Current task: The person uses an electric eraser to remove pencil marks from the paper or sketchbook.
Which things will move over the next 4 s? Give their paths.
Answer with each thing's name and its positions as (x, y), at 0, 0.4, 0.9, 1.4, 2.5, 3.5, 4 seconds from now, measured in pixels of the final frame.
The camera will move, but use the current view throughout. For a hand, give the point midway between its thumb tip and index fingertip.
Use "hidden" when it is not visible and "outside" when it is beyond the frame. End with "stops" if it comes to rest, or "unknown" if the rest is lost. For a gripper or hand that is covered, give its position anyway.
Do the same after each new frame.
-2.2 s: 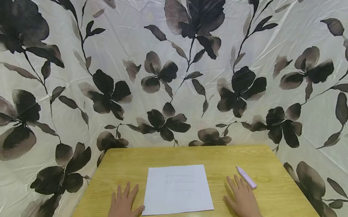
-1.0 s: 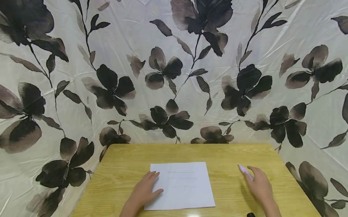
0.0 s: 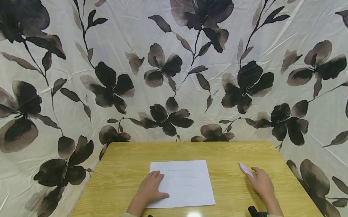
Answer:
lilac electric eraser: (247, 172) (247, 172) (247, 172) (242, 168) (224, 162) (206, 163) (205, 162)
right hand: (243, 170) (242, 173) (240, 172) (236, 164) (213, 161) (198, 162) (197, 163)

